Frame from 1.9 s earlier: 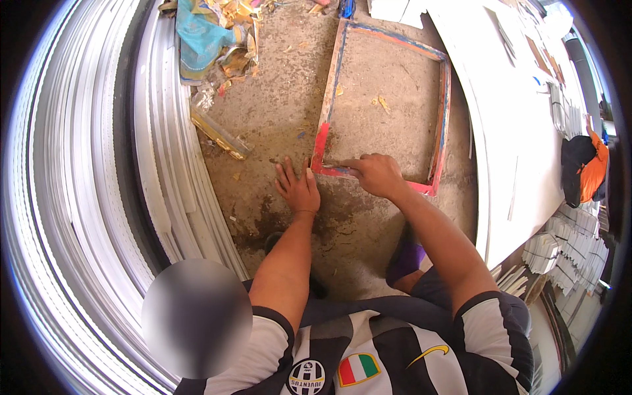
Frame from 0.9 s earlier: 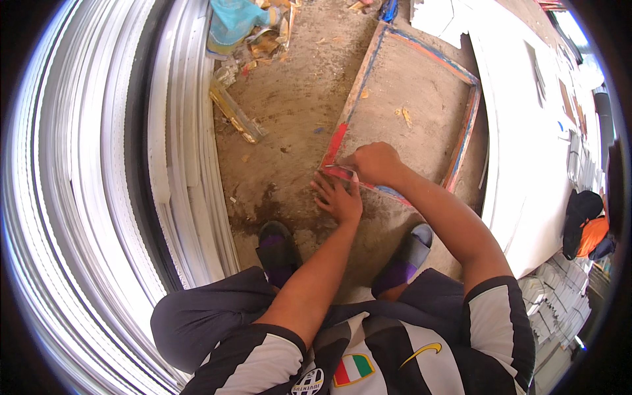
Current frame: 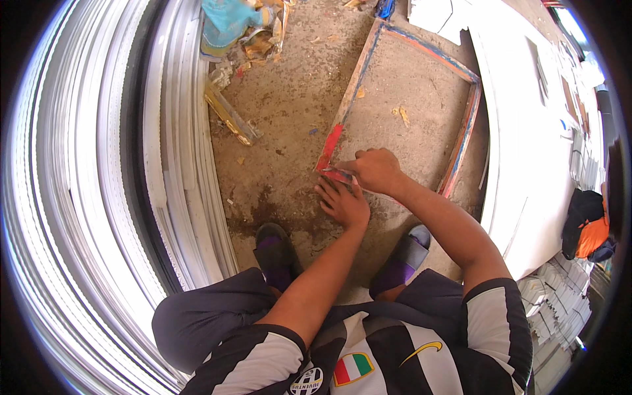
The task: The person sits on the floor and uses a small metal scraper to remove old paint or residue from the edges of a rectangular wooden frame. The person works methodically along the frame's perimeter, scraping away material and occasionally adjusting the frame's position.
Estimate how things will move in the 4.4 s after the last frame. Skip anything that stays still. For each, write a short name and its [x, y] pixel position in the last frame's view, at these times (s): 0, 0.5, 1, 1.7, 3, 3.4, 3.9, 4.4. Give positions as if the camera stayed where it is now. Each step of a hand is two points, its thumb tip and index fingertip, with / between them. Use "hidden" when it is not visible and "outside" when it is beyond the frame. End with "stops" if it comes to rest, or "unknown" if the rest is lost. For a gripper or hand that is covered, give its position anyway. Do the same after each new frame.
paint-stained rectangular wooden frame: [399, 117] [399, 117] [397, 116] [399, 114] [400, 115] [401, 118] [397, 117] [363, 131]
small metal scraper knife: [336, 169] [335, 171] [335, 161] [328, 158] [338, 160] [354, 147] [451, 133] [452, 121]
left hand: [354, 181]/[328, 175] [354, 186]/[331, 177] [354, 182]/[329, 176] [354, 180]/[329, 174] [354, 181]/[330, 173] [357, 179]/[328, 174] [354, 173]/[314, 167] [295, 164]/[269, 151]
right hand: [354, 175]/[342, 167] [355, 180]/[336, 168] [354, 163]/[339, 162] [340, 163]/[331, 158] [354, 163]/[348, 163] [365, 153]/[358, 145] [448, 139]/[469, 133] [449, 128]/[468, 117]

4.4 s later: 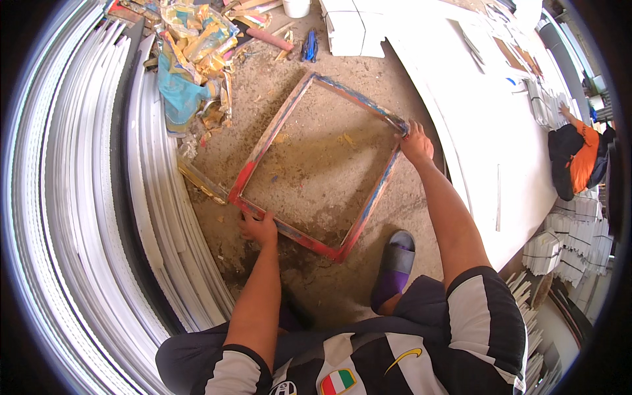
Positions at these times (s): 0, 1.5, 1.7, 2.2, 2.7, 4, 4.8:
paint-stained rectangular wooden frame: [320, 166] [364, 202] stops
small metal scraper knife: [398, 128] [374, 176] [331, 156] [312, 145] stops
left hand: [270, 212]/[245, 206] [305, 175]/[284, 151] [307, 171]/[294, 151] [303, 170]/[293, 154] [305, 169]/[295, 152] [304, 170]/[292, 157] [303, 168]/[290, 157]
right hand: [397, 136]/[411, 119] [377, 189]/[376, 175] [340, 167]/[335, 151] [320, 162]/[314, 141] [317, 160]/[312, 141] [326, 168]/[317, 149] [324, 155]/[317, 143]

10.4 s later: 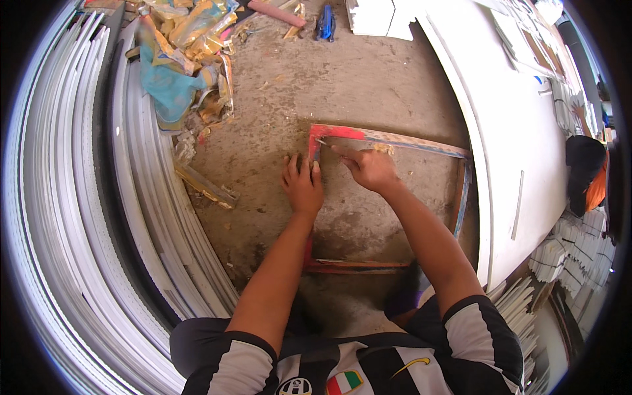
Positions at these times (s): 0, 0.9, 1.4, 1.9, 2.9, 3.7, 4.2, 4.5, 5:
small metal scraper knife: [330, 146] [334, 155] [329, 154] [328, 151] [337, 154] [332, 150] [334, 157] stops
right hand: [344, 161]/[338, 147] [346, 170]/[339, 156] [342, 177]/[336, 159] [345, 169]/[337, 154] [346, 166]/[338, 152] [347, 162]/[340, 148] [343, 170]/[338, 160] [343, 175]/[337, 162] [348, 174]/[339, 159]

